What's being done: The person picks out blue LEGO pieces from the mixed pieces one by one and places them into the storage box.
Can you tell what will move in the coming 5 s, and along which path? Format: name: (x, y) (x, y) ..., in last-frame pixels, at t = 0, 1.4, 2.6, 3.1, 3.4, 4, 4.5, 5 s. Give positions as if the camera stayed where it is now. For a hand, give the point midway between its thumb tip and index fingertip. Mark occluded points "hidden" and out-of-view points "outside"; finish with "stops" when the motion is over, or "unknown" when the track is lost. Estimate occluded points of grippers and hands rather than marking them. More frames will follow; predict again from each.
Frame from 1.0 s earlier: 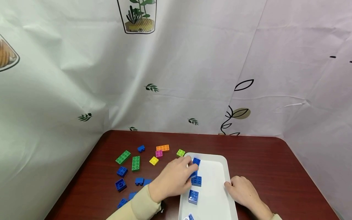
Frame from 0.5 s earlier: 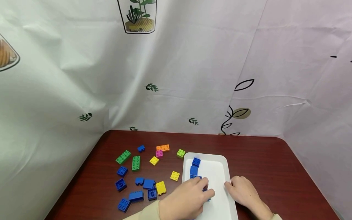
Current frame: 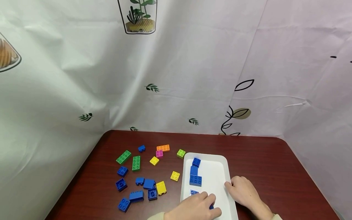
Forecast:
large blue LEGO brick: (211, 208) (209, 215) stops
small blue LEGO brick: (142, 149) (142, 149) (142, 149) (142, 149) (143, 151) (145, 155) (149, 155) (161, 160)
left hand: outside (198, 181) (150, 154) (145, 156) (143, 156) (141, 158) (146, 157) (160, 161)

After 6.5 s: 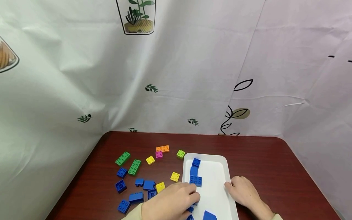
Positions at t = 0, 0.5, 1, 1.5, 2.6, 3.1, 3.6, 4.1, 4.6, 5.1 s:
tall blue LEGO brick: (149, 185) (149, 185) (149, 185) hidden (151, 185) (151, 185) (152, 185) (154, 179) (168, 177) (187, 182)
left hand: (195, 214) (199, 210) (198, 206) (182, 192) (147, 185) (147, 188) (147, 188) (151, 182) (166, 179) (187, 185)

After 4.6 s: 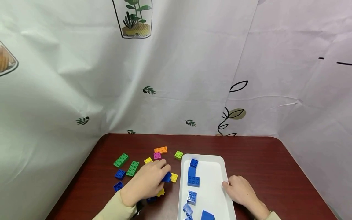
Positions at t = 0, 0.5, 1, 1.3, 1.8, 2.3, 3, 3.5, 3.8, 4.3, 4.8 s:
tall blue LEGO brick: (166, 177) (185, 182) (202, 196) (206, 201) (207, 204) stops
left hand: (164, 180) (185, 185) (201, 198) (206, 203) (214, 209) (208, 205) (187, 198) (169, 197) (161, 194) (150, 197) (149, 197)

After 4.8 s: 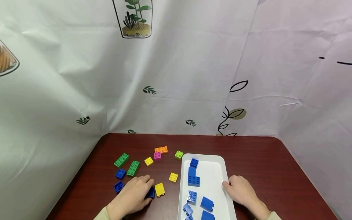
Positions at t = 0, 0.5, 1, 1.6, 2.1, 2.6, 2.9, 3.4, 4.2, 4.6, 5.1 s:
square blue LEGO brick: (151, 193) (152, 185) (166, 180) (184, 180) (190, 184) (191, 186) (191, 185) (187, 193) stops
left hand: (149, 197) (151, 189) (164, 183) (183, 183) (189, 186) (191, 189) (191, 187) (192, 188) (182, 187) (164, 189) (146, 195)

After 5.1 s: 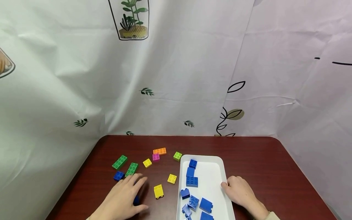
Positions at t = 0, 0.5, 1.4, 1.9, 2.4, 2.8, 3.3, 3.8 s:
long blue LEGO brick: (136, 200) (136, 200) (132, 201) (144, 188) (165, 181) (182, 181) (193, 185) (199, 192)
left hand: (145, 197) (131, 208) (127, 205) (140, 193) (162, 185) (179, 184) (191, 187) (199, 189)

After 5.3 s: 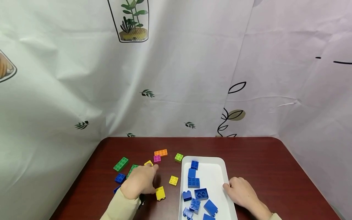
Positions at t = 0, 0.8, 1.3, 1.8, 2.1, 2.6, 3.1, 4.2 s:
small blue LEGO brick: hidden hidden hidden (171, 170) (179, 176) (184, 183) (184, 184) (184, 188)
left hand: (152, 185) (140, 186) (151, 175) (172, 177) (181, 182) (185, 189) (186, 189) (173, 181)

